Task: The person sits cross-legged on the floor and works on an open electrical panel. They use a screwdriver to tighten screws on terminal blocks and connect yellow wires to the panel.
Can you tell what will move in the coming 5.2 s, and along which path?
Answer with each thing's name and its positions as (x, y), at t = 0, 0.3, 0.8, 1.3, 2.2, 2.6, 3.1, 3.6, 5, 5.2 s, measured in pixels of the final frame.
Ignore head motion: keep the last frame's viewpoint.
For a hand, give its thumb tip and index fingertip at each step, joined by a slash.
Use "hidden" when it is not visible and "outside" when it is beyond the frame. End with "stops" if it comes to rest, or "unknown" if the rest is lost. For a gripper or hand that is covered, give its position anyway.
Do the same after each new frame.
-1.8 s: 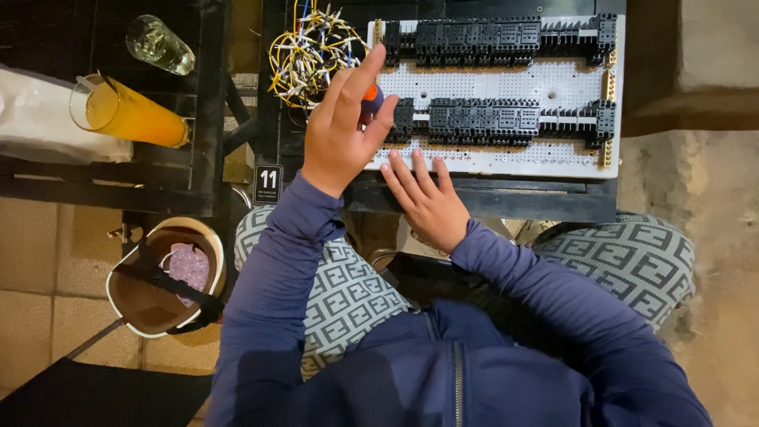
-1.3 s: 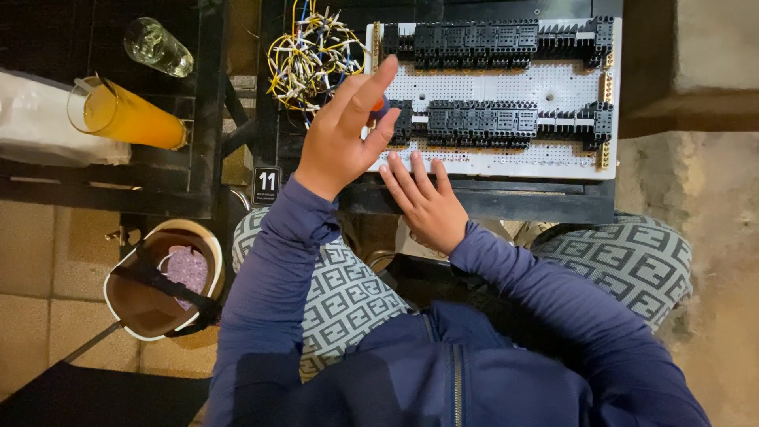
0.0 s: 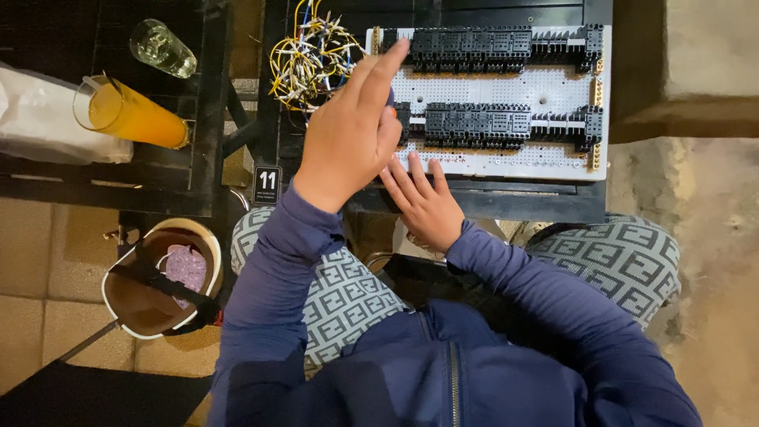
blue and orange screwdriver: (390, 98) (371, 96) (364, 99) (395, 100) (390, 105) (388, 107) (392, 123) (396, 111) hidden hidden
left hand: (385, 110)/(403, 47) (392, 87)/(379, 66) (381, 105)/(375, 66) (402, 100)/(414, 63) (424, 103)/(401, 68) (394, 102)/(395, 66) (403, 121)/(407, 95) (409, 112)/(401, 46) (423, 109)/(453, 65) (447, 106)/(444, 63)
right hand: (407, 195)/(381, 172) (393, 220)/(386, 177) (480, 160)/(492, 99) (476, 150)/(491, 100) (474, 148)/(488, 98) (429, 151)/(445, 99) (409, 145)/(406, 108) (407, 143)/(410, 111) (411, 141)/(416, 116) (410, 148)/(416, 127)

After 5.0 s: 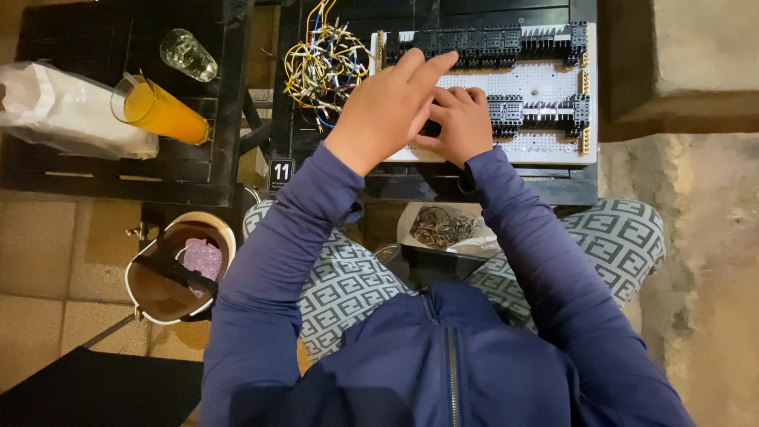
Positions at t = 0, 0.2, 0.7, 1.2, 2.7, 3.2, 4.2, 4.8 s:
blue and orange screwdriver: hidden hidden hidden (395, 100) (408, 99) (408, 103) (405, 90) (409, 89)
left hand: (424, 96)/(450, 54) (447, 93)/(443, 54) (429, 92)/(436, 38) (412, 87)/(398, 80) (428, 92)/(406, 71) (409, 101)/(420, 59) (418, 84)/(415, 64) (414, 95)/(426, 60)
right hand: (415, 132)/(419, 109) (414, 140)/(419, 119) (413, 133)/(423, 100) (408, 136)/(414, 95) (412, 133)/(418, 104) (407, 128)/(412, 96) (420, 137)/(427, 90) (517, 132)/(542, 91)

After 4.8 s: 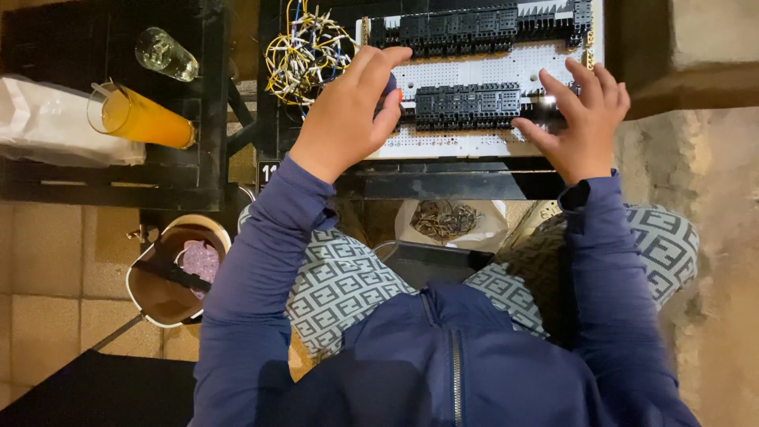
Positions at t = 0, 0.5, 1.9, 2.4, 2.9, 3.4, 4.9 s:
blue and orange screwdriver: (390, 87) (383, 81) (380, 80) (392, 85) (401, 89) (400, 78) (413, 76)
left hand: (396, 93)/(407, 54) (388, 86)/(395, 50) (395, 69)/(386, 59) (402, 76)/(399, 71) (410, 88)/(422, 60) (401, 85)/(411, 35) (414, 78)/(431, 29)
right hand: (514, 123)/(540, 77) (494, 129)/(517, 81) (488, 128)/(516, 81) stops

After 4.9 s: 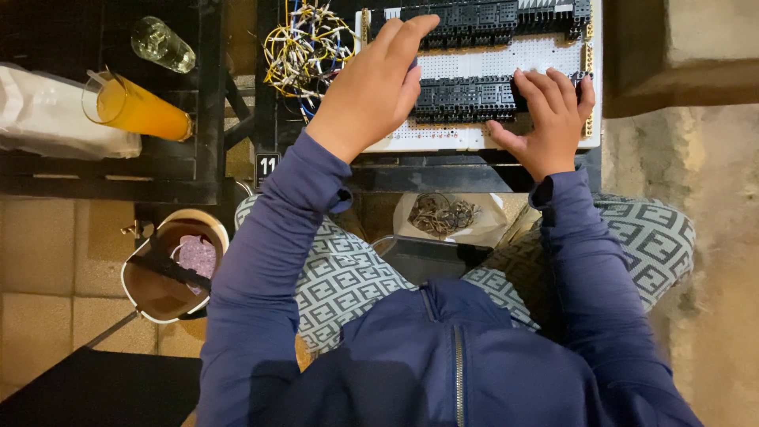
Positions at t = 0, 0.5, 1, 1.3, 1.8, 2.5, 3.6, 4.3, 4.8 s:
blue and orange screwdriver: (414, 66) (412, 69) (412, 71) (400, 73) (418, 75) (421, 85) (422, 87) (428, 79) (430, 82)
left hand: (415, 69)/(433, 19) (410, 75)/(426, 33) (435, 57)/(417, 45) (421, 57)/(404, 60) (422, 72)/(443, 29) (437, 76)/(442, 33) (437, 67)/(464, 29) (453, 69)/(443, 13) (431, 81)/(445, 33)

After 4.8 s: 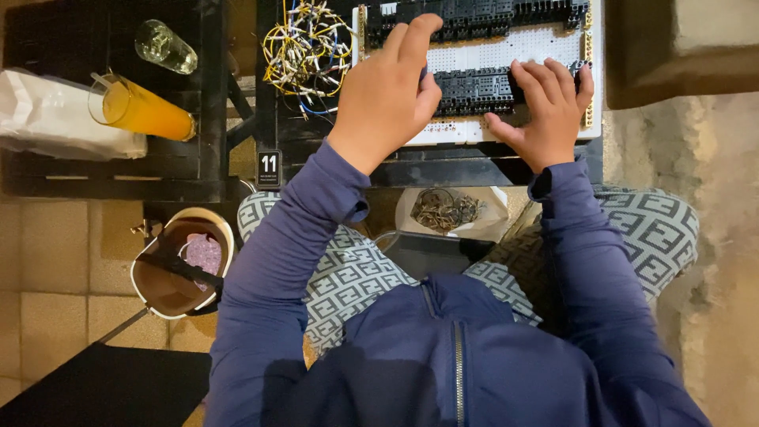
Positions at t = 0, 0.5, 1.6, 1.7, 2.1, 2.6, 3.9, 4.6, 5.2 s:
blue and orange screwdriver: (423, 75) (418, 72) (424, 54) (424, 57) (433, 59) (427, 67) (430, 63) (439, 66) (430, 59)
left hand: (425, 74)/(436, 25) (441, 67)/(421, 16) (424, 65)/outside (423, 62)/(440, 10) (429, 67)/outside (453, 58)/(437, 25) (440, 54)/(433, 23) (445, 55)/(450, 25) (435, 58)/(446, 29)

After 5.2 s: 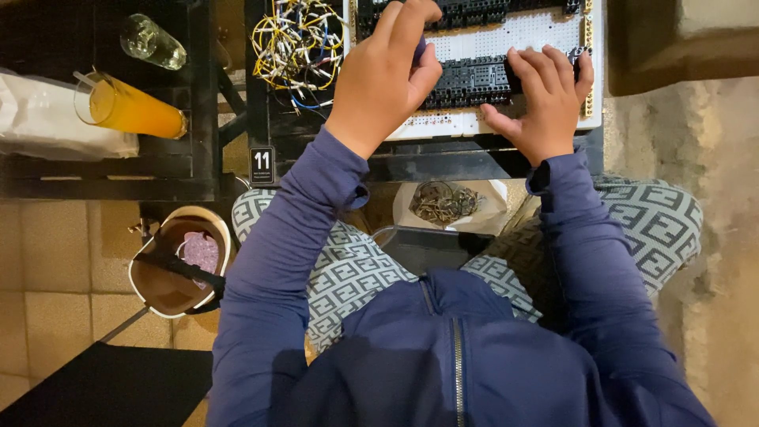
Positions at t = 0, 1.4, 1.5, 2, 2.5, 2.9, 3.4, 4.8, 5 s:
blue and orange screwdriver: (420, 51) (435, 55) (437, 49) (381, 62) (403, 76) (403, 77) (404, 66) (404, 64) (396, 63)
left hand: (425, 49)/(435, 19) (445, 49)/(456, 9) (456, 47)/(452, 14) (399, 64)/(385, 20) (405, 73)/(416, 27) (419, 75)/(420, 11) (413, 70)/(415, 16) (405, 65)/(412, 20) (418, 54)/(402, 46)
right hand: (480, 104)/(509, 55) (481, 103)/(508, 55) (481, 103)/(508, 55) (479, 104)/(508, 55) (480, 104)/(507, 55) (480, 105)/(509, 56) (480, 105)/(508, 56) (451, 123)/(463, 76) (415, 123)/(428, 84)

